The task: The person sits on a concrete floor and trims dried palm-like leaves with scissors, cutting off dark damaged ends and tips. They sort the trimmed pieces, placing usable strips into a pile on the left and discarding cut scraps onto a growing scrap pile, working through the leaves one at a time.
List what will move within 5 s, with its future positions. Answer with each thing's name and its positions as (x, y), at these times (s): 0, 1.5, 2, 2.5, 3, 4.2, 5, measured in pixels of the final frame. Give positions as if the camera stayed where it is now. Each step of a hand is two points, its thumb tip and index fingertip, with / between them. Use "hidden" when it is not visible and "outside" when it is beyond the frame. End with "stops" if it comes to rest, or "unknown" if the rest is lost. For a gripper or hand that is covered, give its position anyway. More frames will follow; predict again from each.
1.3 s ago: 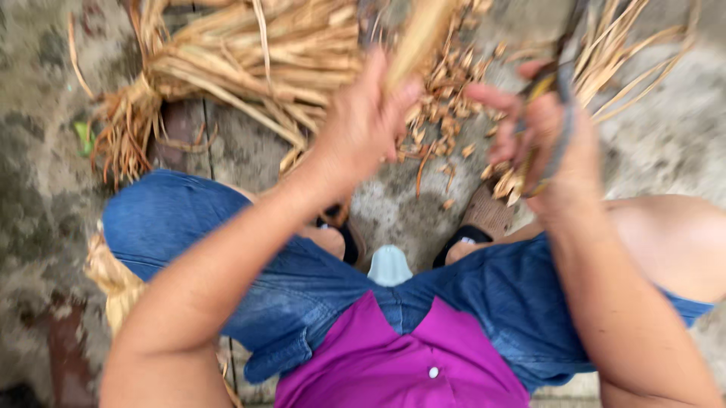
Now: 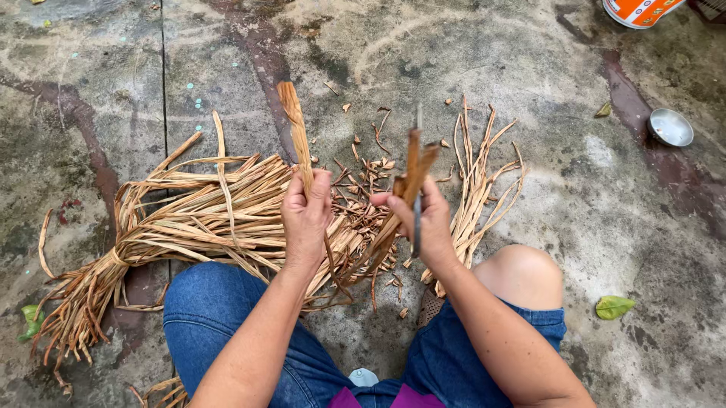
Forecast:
large metal scissors: (417, 187) (459, 167) (458, 172) (429, 178) (388, 209) (421, 191) (436, 184)
small bunch of dried leaf strips: (340, 215) (375, 233) (377, 231) (358, 222) (341, 218) (375, 227) (360, 227)
left hand: (325, 178)/(333, 179) (395, 236)/(390, 223) (395, 235)/(393, 220) (385, 217)/(379, 208) (357, 203)/(355, 197) (395, 231)/(386, 204) (384, 230)/(385, 222)
right hand: (386, 202)/(394, 193) (423, 188)/(444, 162) (425, 192)/(445, 166) (407, 201)/(417, 167) (370, 244)/(387, 195) (392, 218)/(407, 187) (400, 210)/(419, 180)

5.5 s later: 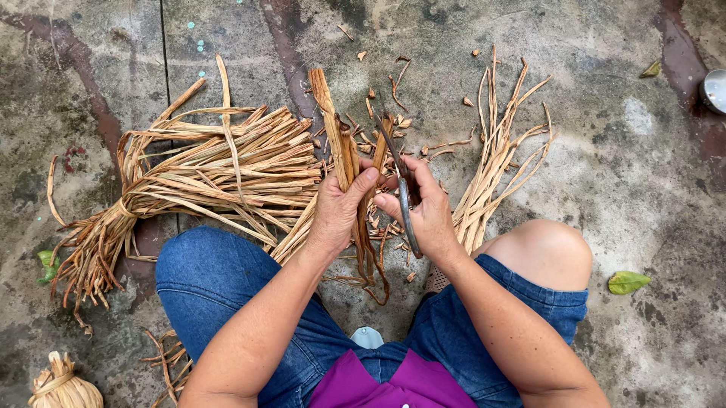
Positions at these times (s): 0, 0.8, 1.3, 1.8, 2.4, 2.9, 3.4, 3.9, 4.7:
large metal scissors: (400, 179) (436, 156) (453, 142) (456, 146) (448, 149) (404, 179) (390, 182) (425, 168) (441, 151)
small bunch of dried leaf strips: (353, 181) (378, 187) (374, 198) (375, 207) (373, 206) (361, 192) (362, 192) (360, 196) (367, 204)
left hand: (371, 174)/(373, 167) (401, 193)/(393, 172) (383, 183)/(394, 178) (386, 193)/(406, 192) (386, 193)/(397, 190) (366, 173)/(375, 171) (368, 173)/(378, 174) (373, 176)/(381, 176) (390, 187)/(381, 169)
right hand: (376, 200)/(396, 160) (400, 181)/(421, 149) (412, 172)/(424, 145) (415, 175)/(429, 141) (409, 181)/(425, 144) (380, 202)/(402, 159) (371, 209)/(389, 172) (390, 191)/(405, 164) (397, 180)/(416, 154)

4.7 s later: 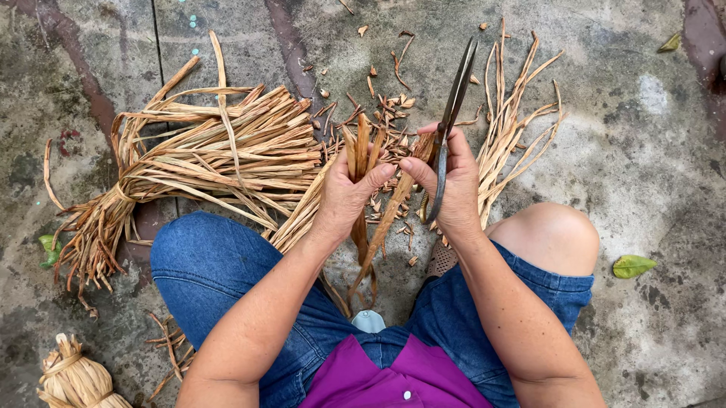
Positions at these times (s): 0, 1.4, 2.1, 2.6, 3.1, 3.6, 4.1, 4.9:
large metal scissors: (446, 130) (396, 169) (392, 171) (391, 169) (407, 165) (383, 167) (502, 128) (358, 281)
small bunch of dried leaf strips: (368, 187) (357, 176) (351, 177) (351, 178) (354, 180) (355, 165) (453, 165) (304, 182)
left hand: (391, 169)/(383, 150) (369, 158)/(367, 145) (361, 153)/(363, 141) (361, 155)/(364, 146) (361, 154)/(366, 144) (366, 146)/(366, 126) (374, 158)/(416, 170) (275, 98)/(292, 87)
right hand: (399, 161)/(419, 134) (373, 194)/(393, 153) (368, 201)/(390, 151) (369, 199)/(390, 158) (377, 188)/(388, 165) (364, 192)/(378, 154) (422, 178)/(445, 148) (385, 291)/(358, 266)

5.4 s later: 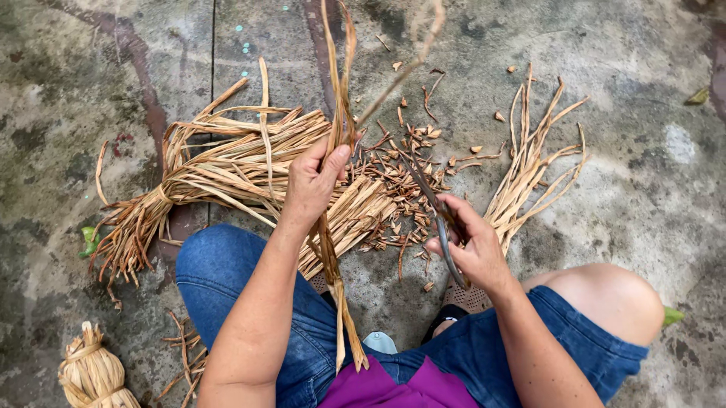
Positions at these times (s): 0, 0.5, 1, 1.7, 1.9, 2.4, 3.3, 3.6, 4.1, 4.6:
large metal scissors: (437, 206) (453, 198) (457, 201) (463, 188) (462, 189) (482, 188) (483, 177) (414, 203) (479, 183) (621, 115)
small bunch of dried leaf strips: (324, 204) (339, 204) (340, 203) (340, 204) (340, 209) (314, 197) (315, 192) (377, 201) (442, 189) (501, 143)
left hand: (347, 149)/(355, 138) (374, 189)/(376, 172) (367, 200)/(372, 204) (368, 202)/(372, 204) (371, 205)/(372, 208) (327, 161)/(343, 157) (332, 162)/(346, 159) (370, 158)/(387, 161) (437, 246)/(438, 197) (428, 231)/(435, 222)
right hand: (427, 244)/(438, 198) (442, 222)/(451, 176) (445, 232)/(448, 189) (452, 221)/(454, 185) (444, 218)/(449, 193) (472, 200)/(458, 183) (444, 199)/(458, 177) (387, 239)/(401, 197) (440, 182)/(448, 173) (598, 123)/(598, 121)

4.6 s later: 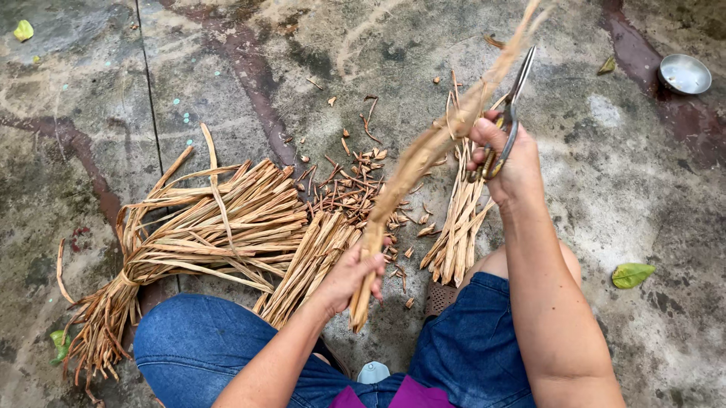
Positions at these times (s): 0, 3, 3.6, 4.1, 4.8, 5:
large metal scissors: (508, 113) (520, 139) (499, 140) (487, 142) (487, 150) (479, 148)
small bunch of dried leaf strips: hidden hidden (303, 257) (294, 245) (241, 223) (212, 202)
left hand: (380, 254)/(387, 243) outside (316, 268)/(296, 251) (299, 254)/(292, 250) (256, 222)/(258, 224) (225, 190)/(224, 194)
right hand: (490, 125)/(494, 121) (519, 138)/(510, 135) (489, 149)/(485, 139) (471, 154)/(469, 142) (471, 157)/(469, 145) (463, 158)/(461, 147)

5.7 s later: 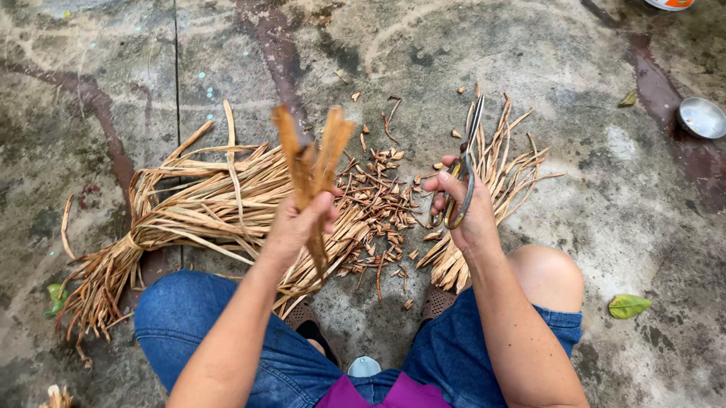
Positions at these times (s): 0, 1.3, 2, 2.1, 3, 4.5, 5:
large metal scissors: (464, 164) (442, 179) (433, 185) (431, 189) (393, 215) (417, 195) (436, 182)
small bunch of dried leaf strips: (310, 193) (364, 222) (364, 226) (362, 226) (338, 212) (371, 224) (356, 226)
left hand: (326, 197)/(337, 194) (385, 234)/(390, 222) (387, 234)/(386, 219) (386, 228)/(386, 218) (356, 208)/(358, 201) (389, 233)/(387, 214) (372, 227)/(380, 220)
right hand: (438, 176)/(443, 162) (409, 213)/(422, 177) (401, 216)/(419, 181) (398, 216)/(416, 181) (367, 237)/(387, 191) (385, 219)/(403, 189) (399, 207)/(412, 181)

